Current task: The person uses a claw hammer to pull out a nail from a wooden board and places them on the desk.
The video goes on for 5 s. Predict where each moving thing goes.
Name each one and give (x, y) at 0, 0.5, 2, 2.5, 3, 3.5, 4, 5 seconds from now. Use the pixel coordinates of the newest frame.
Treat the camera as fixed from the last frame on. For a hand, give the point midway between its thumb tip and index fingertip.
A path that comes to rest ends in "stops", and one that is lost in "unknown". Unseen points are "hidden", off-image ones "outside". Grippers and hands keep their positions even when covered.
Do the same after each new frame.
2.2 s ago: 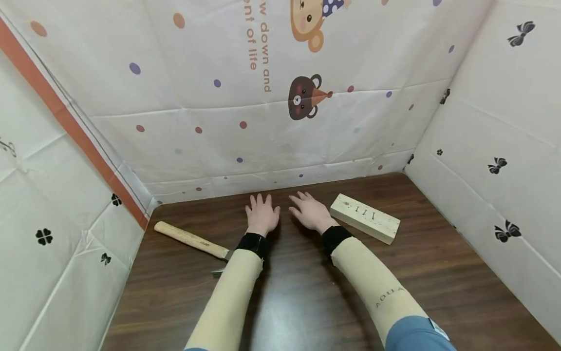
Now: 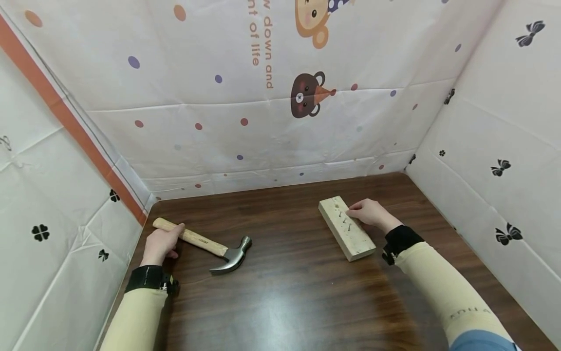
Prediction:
claw hammer with wooden handle: (206, 244) (206, 244) (210, 239) (213, 232) (224, 214) (265, 204) (278, 215) (296, 211)
pale wooden board: (346, 228) (321, 233) stops
small steel nail: (349, 227) (321, 232) stops
small steel nail: (345, 220) (318, 225) (314, 227) stops
left hand: (176, 238) (182, 238) (195, 222) (201, 212) (221, 194) (274, 197) (287, 211) (275, 199)
right hand: (351, 213) (330, 217) (337, 189) (338, 180) (314, 167) (262, 163) (266, 182) (299, 178)

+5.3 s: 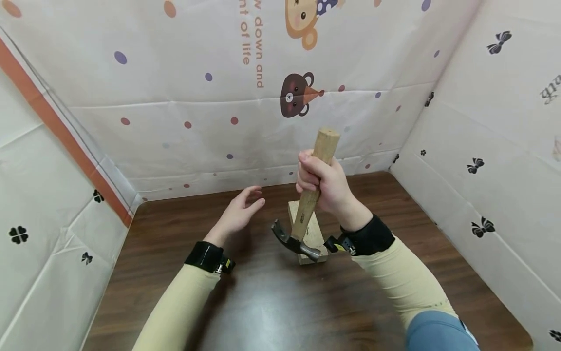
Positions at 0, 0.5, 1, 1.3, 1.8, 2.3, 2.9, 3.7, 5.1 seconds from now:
claw hammer with wooden handle: (309, 200) (321, 197) (326, 206) (325, 206) (318, 205) (313, 202) (313, 199) (317, 203) (341, 215)
left hand: (264, 193) (295, 196) (302, 206) stops
right hand: (309, 167) (319, 158) (316, 159) (314, 160) (302, 160) (297, 156) (300, 153) (307, 160) (349, 181)

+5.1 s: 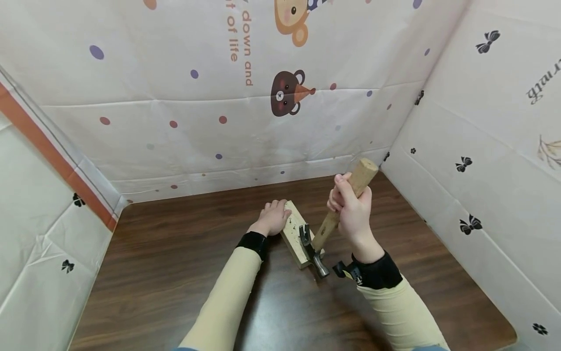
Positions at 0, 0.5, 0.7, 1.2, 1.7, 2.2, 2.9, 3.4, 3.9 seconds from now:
claw hammer with wooden handle: (334, 217) (343, 231) (346, 235) (346, 236) (340, 237) (332, 236) (326, 236) (319, 240) (318, 241)
small steel nail: (303, 233) (303, 235) (303, 236) (302, 235) (301, 235) (285, 236) (279, 241) (279, 232) (272, 234)
right hand: (342, 183) (362, 206) (368, 213) (368, 215) (361, 212) (351, 212) (343, 213) (333, 218) (331, 220)

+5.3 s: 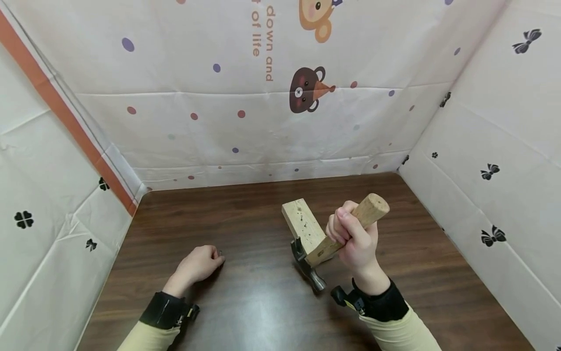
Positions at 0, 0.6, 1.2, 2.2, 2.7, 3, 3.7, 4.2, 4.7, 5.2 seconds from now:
claw hammer with wooden handle: (331, 242) (331, 242) (332, 242) (333, 241) (339, 239) (340, 231) (327, 207) (320, 199) (315, 195) (311, 193)
left hand: (219, 264) (218, 264) (217, 265) (217, 263) (223, 245) (246, 226) (293, 203) (299, 203) stops
right hand: (343, 219) (343, 219) (344, 219) (345, 218) (350, 210) (347, 197) (318, 165) (307, 157) (301, 153) (294, 151)

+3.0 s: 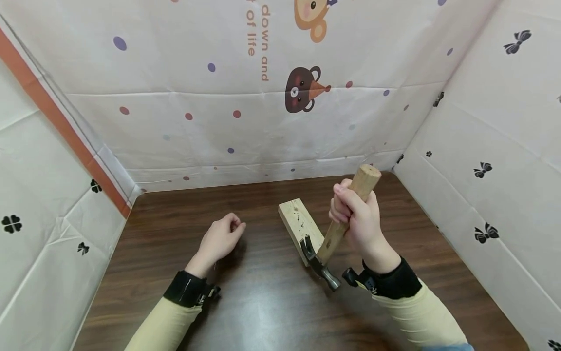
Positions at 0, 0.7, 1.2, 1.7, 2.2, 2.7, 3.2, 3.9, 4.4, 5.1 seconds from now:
claw hammer with wooden handle: (337, 230) (324, 206) (316, 199) (312, 195) (307, 193) (305, 193) (306, 192) (310, 193) (317, 196) (330, 206)
left hand: (243, 227) (290, 203) (296, 203) stops
right hand: (344, 196) (314, 164) (303, 156) (297, 153) (290, 151) (287, 151) (288, 150) (296, 154) (307, 157) (330, 172)

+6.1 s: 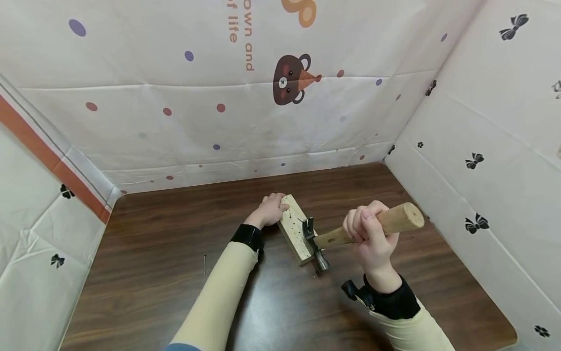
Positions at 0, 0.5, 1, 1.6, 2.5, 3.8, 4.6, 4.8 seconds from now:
claw hammer with wooden handle: (349, 234) (349, 235) (345, 233) (335, 242) (318, 245) (311, 247) (316, 246) (316, 246)
small steel nail: (302, 223) (301, 222) (300, 222) (286, 234) (269, 237) (197, 262) stops
left hand: (289, 200) (289, 200) (286, 195) (273, 229) (268, 240) (193, 274) stops
right hand: (366, 219) (368, 223) (364, 217) (355, 224) (336, 226) (322, 227) (327, 226) (327, 227)

